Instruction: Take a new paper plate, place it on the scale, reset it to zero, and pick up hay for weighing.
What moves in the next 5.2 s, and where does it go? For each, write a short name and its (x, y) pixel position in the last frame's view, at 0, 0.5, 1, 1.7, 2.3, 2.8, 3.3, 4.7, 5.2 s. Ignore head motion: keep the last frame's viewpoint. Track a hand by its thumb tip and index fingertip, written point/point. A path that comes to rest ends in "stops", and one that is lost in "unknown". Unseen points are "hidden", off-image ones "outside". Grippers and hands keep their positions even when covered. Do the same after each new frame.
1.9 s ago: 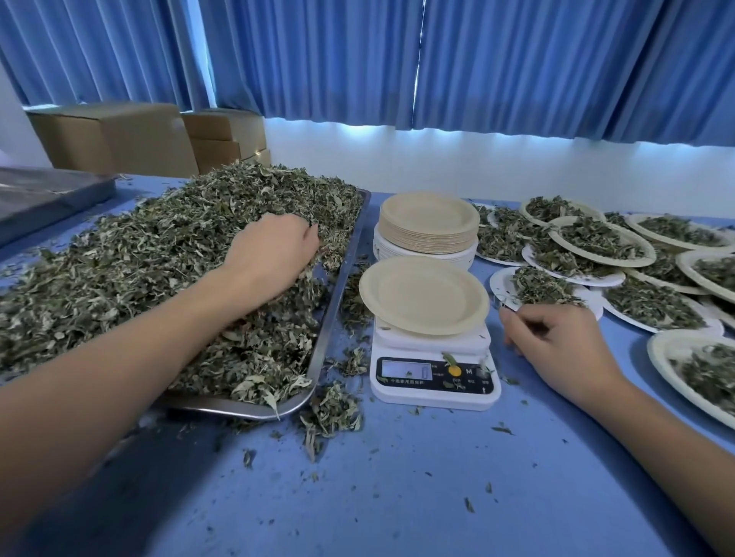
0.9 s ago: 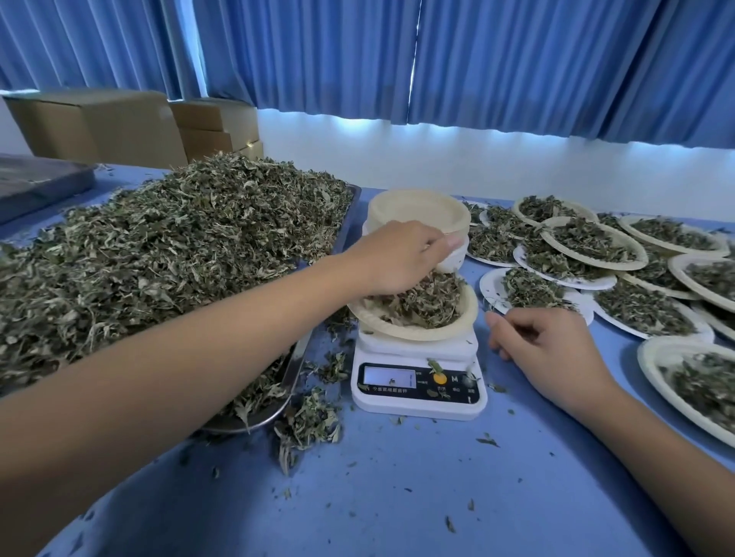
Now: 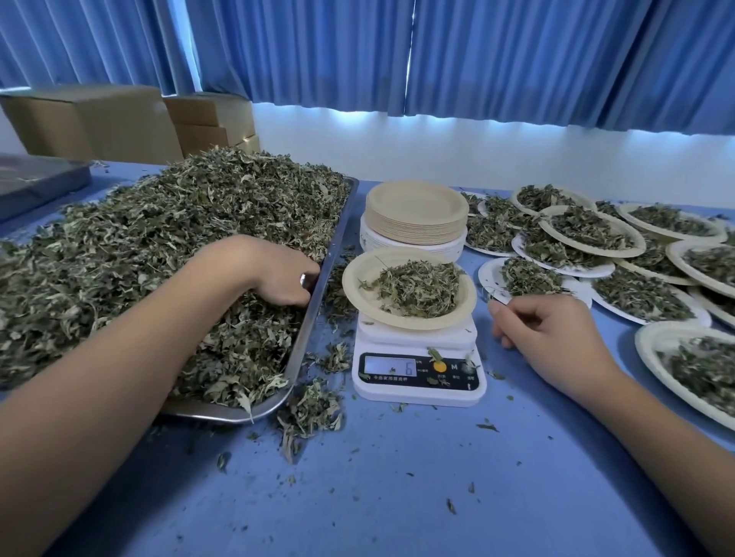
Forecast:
left hand: (311, 295)/(308, 292) (281, 279)/(292, 276) (314, 252)/(321, 236) (333, 263)/(347, 252) (279, 325)/(283, 308) (302, 290)/(306, 278) (403, 291)/(421, 264) (272, 255)/(273, 256) (323, 233)/(317, 247)

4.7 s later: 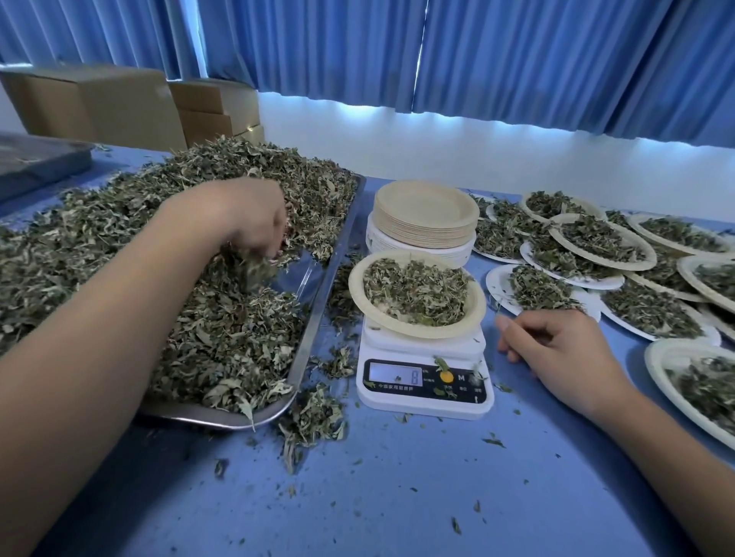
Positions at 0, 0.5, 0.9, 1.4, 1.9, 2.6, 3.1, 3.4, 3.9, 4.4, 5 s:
left hand: (278, 252)/(279, 254) (330, 232)/(324, 247) (395, 247)/(388, 245) (381, 289)/(377, 279) (379, 254)/(378, 255) (312, 223)/(307, 230) (341, 245)/(329, 242) (349, 248)/(338, 254) (425, 252)/(429, 243) (430, 278)/(436, 266) (426, 249)/(427, 242)

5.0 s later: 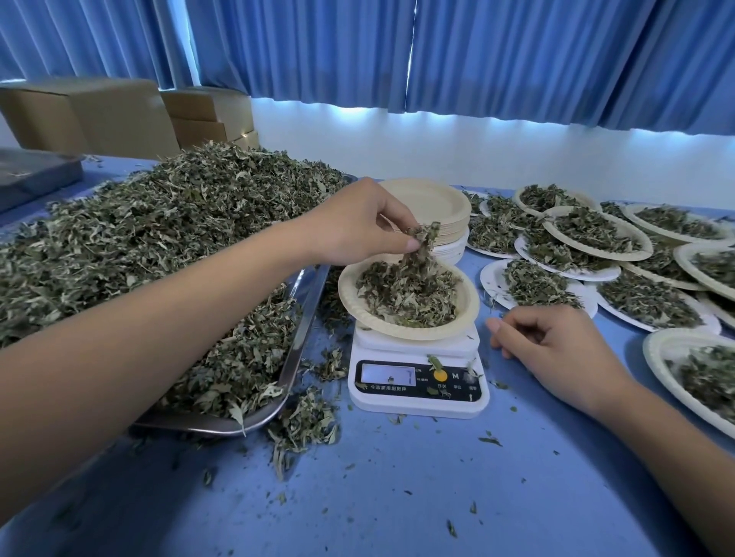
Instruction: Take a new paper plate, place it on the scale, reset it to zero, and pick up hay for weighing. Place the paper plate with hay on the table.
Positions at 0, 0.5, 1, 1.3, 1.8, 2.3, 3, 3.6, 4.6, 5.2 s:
beige paper plate: (409, 296) (409, 296) (409, 296) (408, 295) (498, 277) (709, 280) (691, 234) (683, 235) stops
bunch of dried hay: (409, 292) (409, 292) (409, 292) (408, 293) (499, 274) (709, 279) (693, 233) (684, 233) stops
left hand: (415, 247)/(416, 240) (395, 229)/(396, 227) (271, 250)/(270, 237) (359, 263)/(354, 254) (437, 245)/(440, 246) (631, 252)/(636, 255) (636, 206)/(640, 209) (482, 205)/(495, 205) (406, 217)/(405, 228) (404, 219)/(400, 229)
right hand: (491, 319)/(499, 351) (490, 321)/(499, 350) (490, 310)/(491, 341) (472, 286)/(473, 307) (553, 280)/(556, 297) outside outside (507, 199)/(501, 199) (431, 212)/(434, 229) (428, 213)/(438, 224)

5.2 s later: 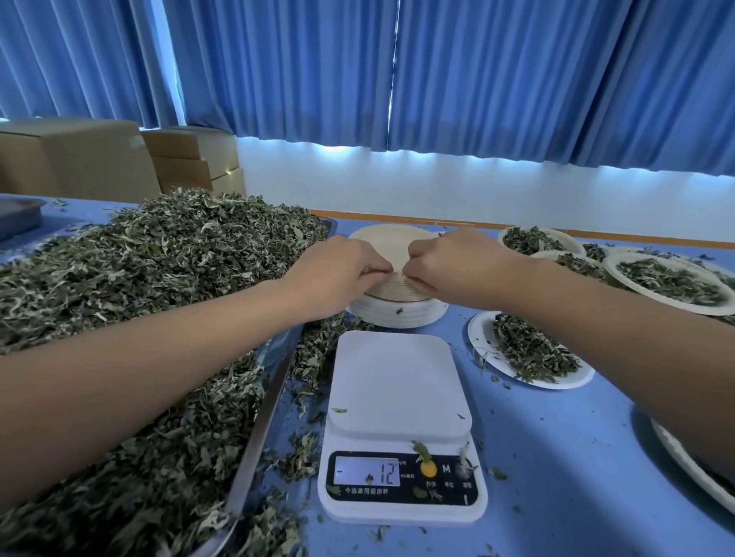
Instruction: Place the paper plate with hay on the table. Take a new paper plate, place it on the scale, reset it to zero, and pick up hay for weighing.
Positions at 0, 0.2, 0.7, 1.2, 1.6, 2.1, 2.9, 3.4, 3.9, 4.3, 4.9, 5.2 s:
beige paper plate: (393, 248) (393, 248) (404, 280) (402, 364) stops
bunch of dried hay: hidden hidden hidden hidden hidden (225, 358) (405, 355) (390, 363) stops
left hand: (383, 273)/(379, 282) (390, 265)/(380, 277) (386, 315)/(399, 310) (278, 338)/(269, 360) (258, 375)/(226, 419) (267, 284)/(238, 334) (441, 255)/(413, 300) (319, 312)/(325, 323) (250, 401)/(241, 386) (254, 364)/(252, 354) (375, 307)/(371, 313) (266, 369)/(261, 372)
right hand: (408, 267)/(419, 277) (412, 262)/(421, 266) (417, 313)/(416, 307) (511, 365)/(502, 394) (495, 372)/(506, 426) (495, 376)/(507, 425) (498, 381)/(509, 428) (497, 381)/(508, 426) stops

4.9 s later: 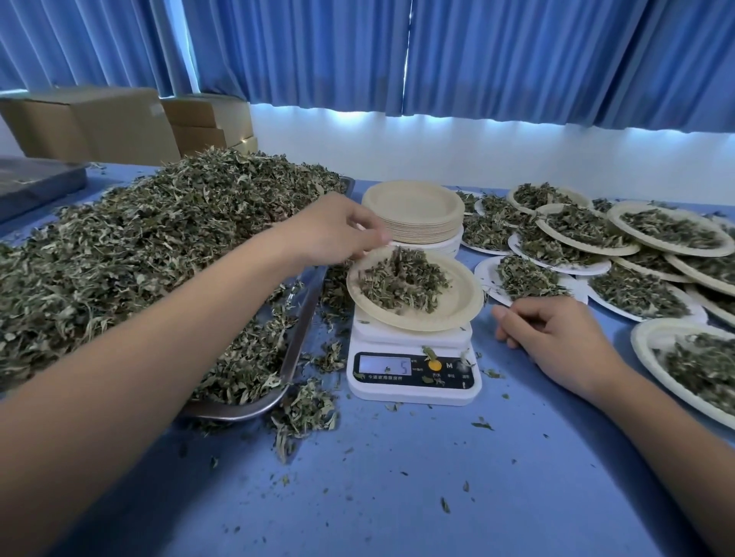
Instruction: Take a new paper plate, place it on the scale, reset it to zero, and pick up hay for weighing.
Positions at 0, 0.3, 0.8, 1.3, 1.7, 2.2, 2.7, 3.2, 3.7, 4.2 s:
left hand: (392, 240)/(389, 246) (301, 294)/(296, 297) (265, 346)/(273, 339) (290, 280)/(294, 279) (296, 291)/(301, 285) (265, 369)/(280, 335) (271, 353)/(286, 324) (262, 362)/(267, 346) (330, 278)/(334, 264) (442, 252)/(429, 233)

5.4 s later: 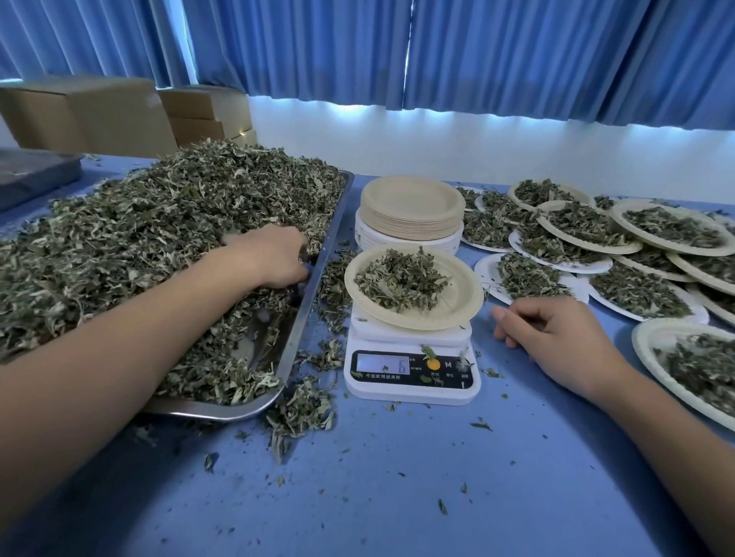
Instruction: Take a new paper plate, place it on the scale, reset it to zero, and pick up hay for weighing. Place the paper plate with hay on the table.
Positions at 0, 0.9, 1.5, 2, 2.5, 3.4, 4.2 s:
beige paper plate: (413, 286) (413, 286) (413, 286) (413, 286) (413, 286) (425, 288) (716, 258)
bunch of dried hay: (402, 279) (402, 279) (402, 279) (402, 279) (402, 279) (419, 280) (708, 248)
left hand: (304, 270)/(300, 249) (294, 248)/(306, 250) (373, 215)/(367, 204) (397, 222)/(403, 221) (296, 261)/(306, 269) (386, 255)/(379, 250) (648, 233)/(638, 219)
right hand: (495, 307)/(500, 340) (495, 306)/(497, 335) (497, 308)/(502, 340) (496, 308)/(501, 338) (494, 308)/(500, 340) (485, 293)/(493, 277) outside

